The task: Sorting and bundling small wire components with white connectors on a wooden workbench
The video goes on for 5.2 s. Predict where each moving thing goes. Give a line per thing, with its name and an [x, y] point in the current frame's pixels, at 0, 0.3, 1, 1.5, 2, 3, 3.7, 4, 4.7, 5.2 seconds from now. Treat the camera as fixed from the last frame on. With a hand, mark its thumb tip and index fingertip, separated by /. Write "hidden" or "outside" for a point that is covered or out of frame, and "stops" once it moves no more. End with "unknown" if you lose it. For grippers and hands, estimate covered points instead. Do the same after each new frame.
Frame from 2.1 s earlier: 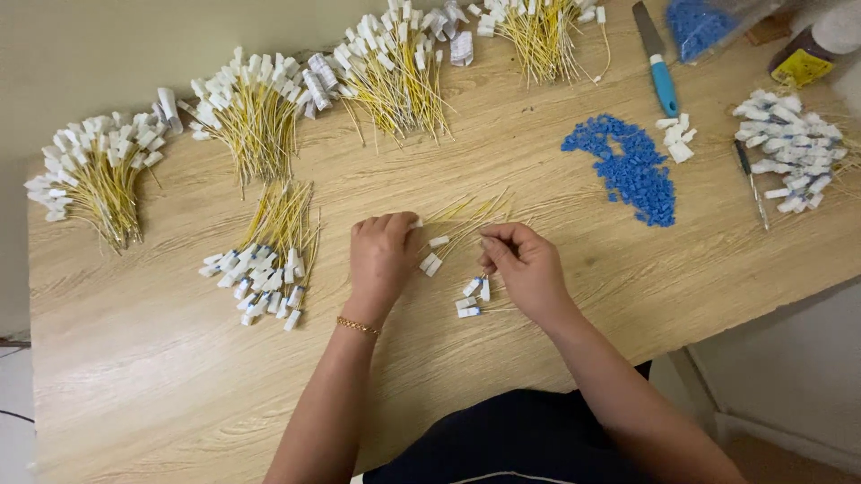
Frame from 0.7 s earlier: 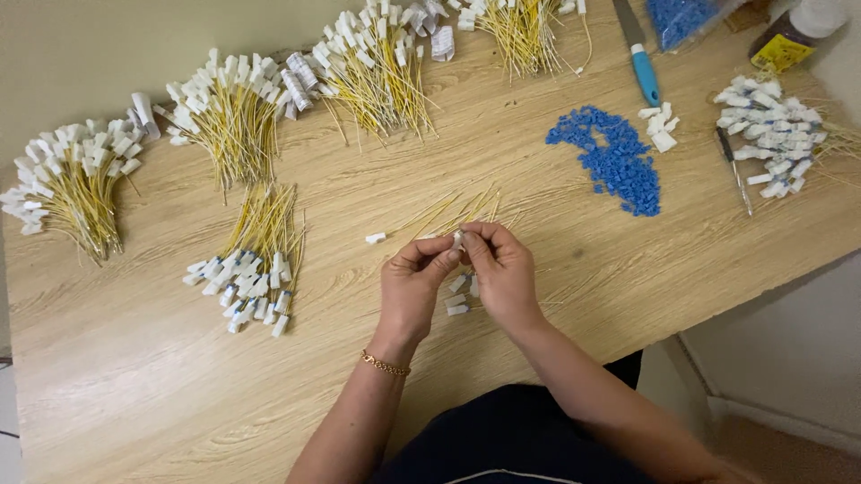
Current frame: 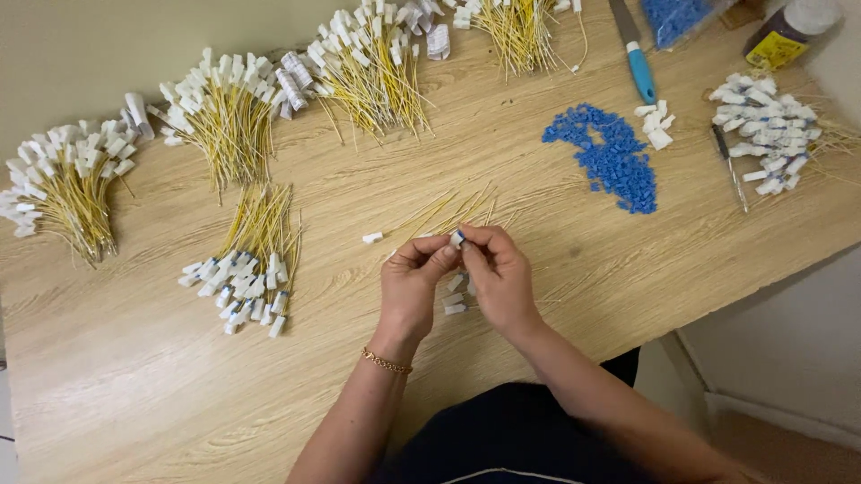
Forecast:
yellow wire with white connector: hidden hidden [423, 240] [426, 239] [413, 231] [458, 246] [453, 245] [463, 245] stops
small blue plastic clip: hidden hidden hidden hidden [488, 234] [464, 236] hidden hidden [468, 243] [471, 245]
left hand: [457, 247]/[452, 238] [463, 250]/[457, 241] [419, 270]/[424, 261] [428, 247]/[422, 237] [411, 235]/[415, 227] [467, 255]/[458, 237] [459, 256]/[453, 236] [465, 259]/[458, 239] [460, 254]/[458, 242] [467, 252]/[465, 243]
right hand: [467, 243]/[461, 233] [473, 250]/[465, 239] [588, 189]/[600, 191] [549, 217]/[554, 210] [494, 235]/[486, 228] [468, 240]/[466, 230] [475, 239]/[473, 232] [474, 241]/[472, 231] [480, 250]/[469, 236] [486, 255]/[473, 237]

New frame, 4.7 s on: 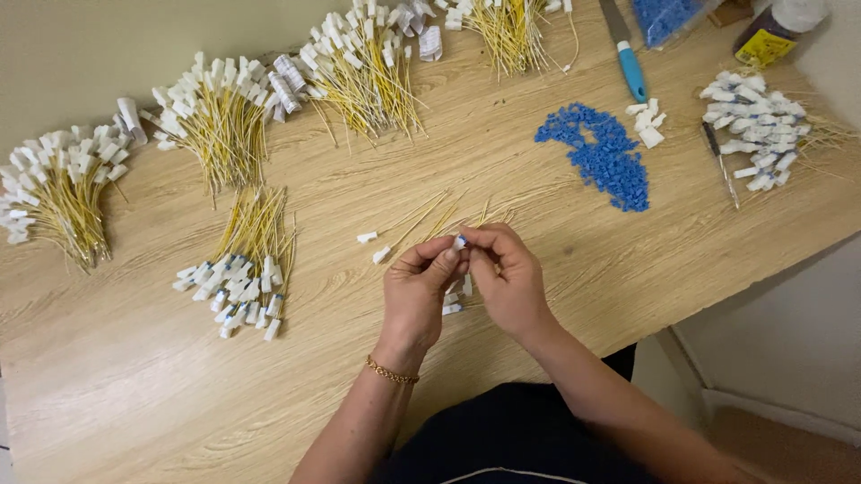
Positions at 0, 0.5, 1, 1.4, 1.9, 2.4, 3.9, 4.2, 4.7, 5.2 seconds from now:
yellow wire with white connector: [367, 238] [367, 238] [367, 238] [368, 237] [368, 236] [373, 225] [470, 246] [461, 272] [436, 270] [436, 270]
yellow wire with white connector: [381, 254] [381, 254] [381, 254] [381, 254] [381, 254] [381, 254] [381, 254] [381, 254] [376, 253] [385, 237]
left hand: [456, 252]/[453, 240] [462, 250]/[460, 241] [467, 281]/[469, 276] [371, 250]/[370, 236] [370, 242]/[366, 232] [368, 234]/[371, 223] [478, 256]/[477, 249] [472, 279]/[458, 261] [387, 257]/[377, 246] [379, 240]/[384, 231]
right hand: [475, 247]/[463, 233] [481, 252]/[467, 234] [582, 199]/[585, 197] [586, 181]/[595, 188] [587, 189]/[593, 187] [580, 185]/[584, 188] [491, 251]/[485, 239] [589, 201]/[597, 197] [590, 193]/[594, 198] [577, 195]/[570, 192]

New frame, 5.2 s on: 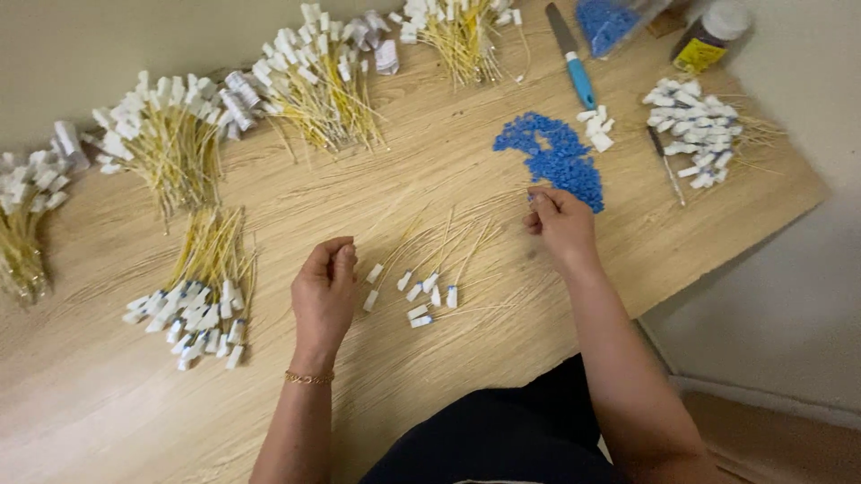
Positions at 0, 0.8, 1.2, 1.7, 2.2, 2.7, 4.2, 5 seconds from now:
yellow wire with white connector: [350, 250] [397, 244] [418, 249] [400, 244] [419, 252] [422, 254] hidden hidden
yellow wire with white connector: [370, 300] hidden hidden hidden hidden hidden [368, 292] [399, 247]
small blue plastic clip: [531, 198] [422, 241] [427, 244] [433, 248] hidden hidden hidden hidden
left hand: [344, 253]/[349, 243] [399, 253]/[400, 232] [406, 255]/[413, 242] [409, 251]/[402, 232] [430, 261]/[421, 239] [432, 262]/[422, 236] [384, 287]/[370, 267] [400, 254]/[391, 243]
right hand: [539, 197]/[532, 195] [429, 245]/[423, 232] [432, 242]/[426, 234] [428, 250]/[427, 238] [424, 248]/[428, 233] [430, 249]/[427, 234] [524, 210]/[530, 212] [412, 242]/[410, 235]

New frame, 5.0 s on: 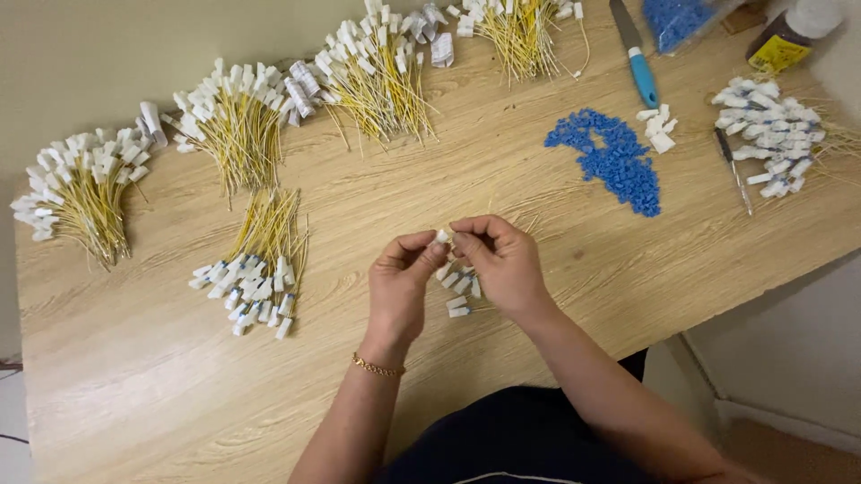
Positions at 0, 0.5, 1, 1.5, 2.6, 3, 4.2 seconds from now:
yellow wire with white connector: [443, 238] [456, 238] [473, 242] hidden hidden hidden hidden
left hand: [443, 245]/[435, 234] [457, 249]/[449, 239] [473, 250]/[466, 240] [445, 272]/[438, 255] [464, 251]/[460, 235] [469, 251]/[466, 236] [460, 258]/[463, 245]
right hand: [455, 234]/[454, 227] [462, 236]/[458, 228] [486, 244]/[475, 233] [586, 185]/[590, 177] [478, 233]/[477, 226] [484, 234]/[480, 224] [509, 295]/[515, 288]

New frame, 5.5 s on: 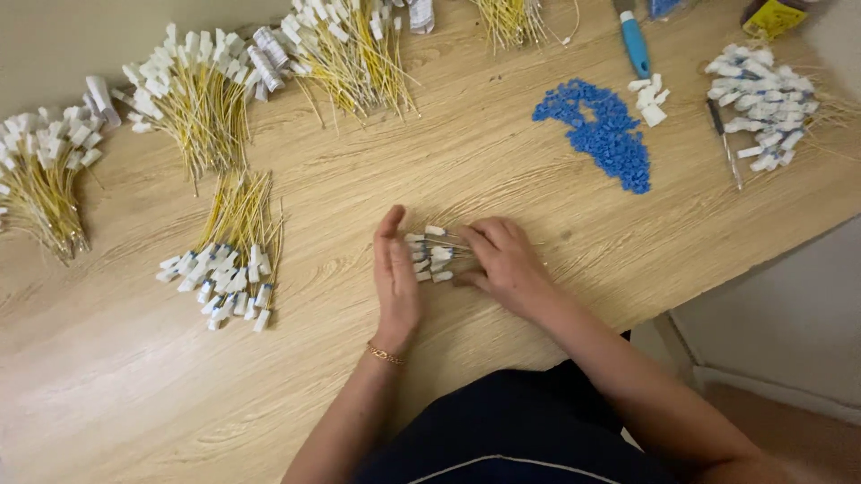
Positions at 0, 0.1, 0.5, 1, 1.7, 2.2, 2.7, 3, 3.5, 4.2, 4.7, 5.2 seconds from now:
large bundle of yellow wires with white and blue connectors: [229, 258] [229, 258] [229, 258] [229, 258] [229, 258] [229, 258] [229, 258] [229, 258] [229, 258] [229, 258] [224, 281] [276, 277]
small bundle of yellow wires with white and blue connectors: [433, 254] [433, 255] [439, 254] [452, 244] [471, 237] [527, 208] [665, 97] [790, 55] [745, 75] hidden hidden hidden
left hand: [392, 240]/[395, 207] [384, 238]/[389, 205] [398, 235]/[409, 200] [432, 240]/[436, 212] [486, 252]/[477, 219] [435, 228]/[419, 196] [431, 236]/[431, 218] [433, 234]/[434, 218] [440, 230]/[446, 220] [164, 302]/[125, 293] [158, 285]/[137, 267] [282, 284]/[234, 243]
right hand: [460, 276]/[459, 234] [471, 274]/[467, 233] [472, 260]/[475, 256] [474, 262]/[483, 254] [486, 255]/[486, 246] [532, 213]/[547, 218] [694, 111]/[681, 106] [822, 61]/[808, 54] [787, 86]/[762, 64] [359, 234]/[295, 198] [251, 292]/[194, 252] [327, 281]/[287, 234]

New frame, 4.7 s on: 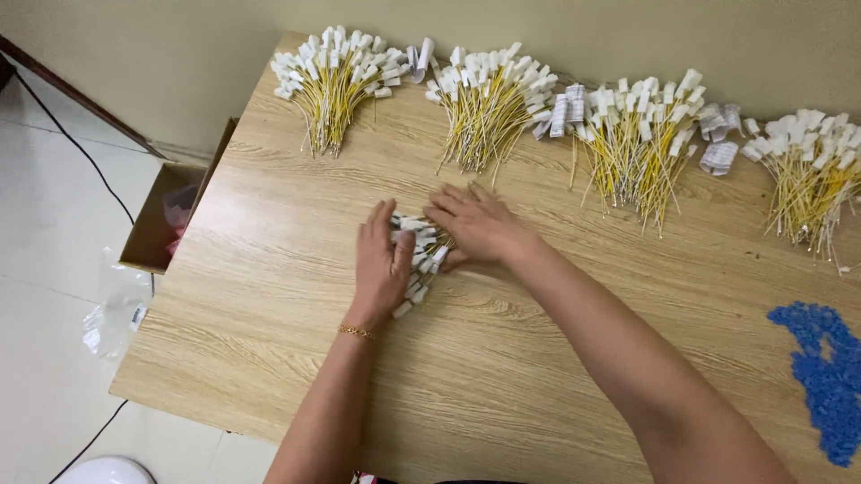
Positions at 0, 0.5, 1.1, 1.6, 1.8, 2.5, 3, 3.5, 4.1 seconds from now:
large bundle of yellow wires with white and blue connectors: [420, 246] [467, 277] [428, 276] [417, 306] [401, 313] [406, 309] [393, 308] stops
yellow and white wire with white connector: hidden [514, 145] [514, 145] [494, 176] [494, 185] [492, 177] [443, 211] [521, 184] [631, 212]
left hand: [411, 230]/[393, 200] [500, 301]/[483, 239] [463, 285]/[460, 278] [455, 316]/[464, 296] [436, 325]/[448, 304] [446, 317]/[455, 291] [433, 313]/[441, 279] [435, 315]/[447, 283] [435, 316]/[446, 288]
right hand: [447, 276]/[428, 214] [525, 320]/[527, 262] [538, 357]/[545, 315] [509, 278]/[485, 268] [517, 262]/[492, 243] [496, 225]/[496, 235] [471, 247]/[469, 260] [489, 229]/[499, 211] [554, 200]/[558, 195]

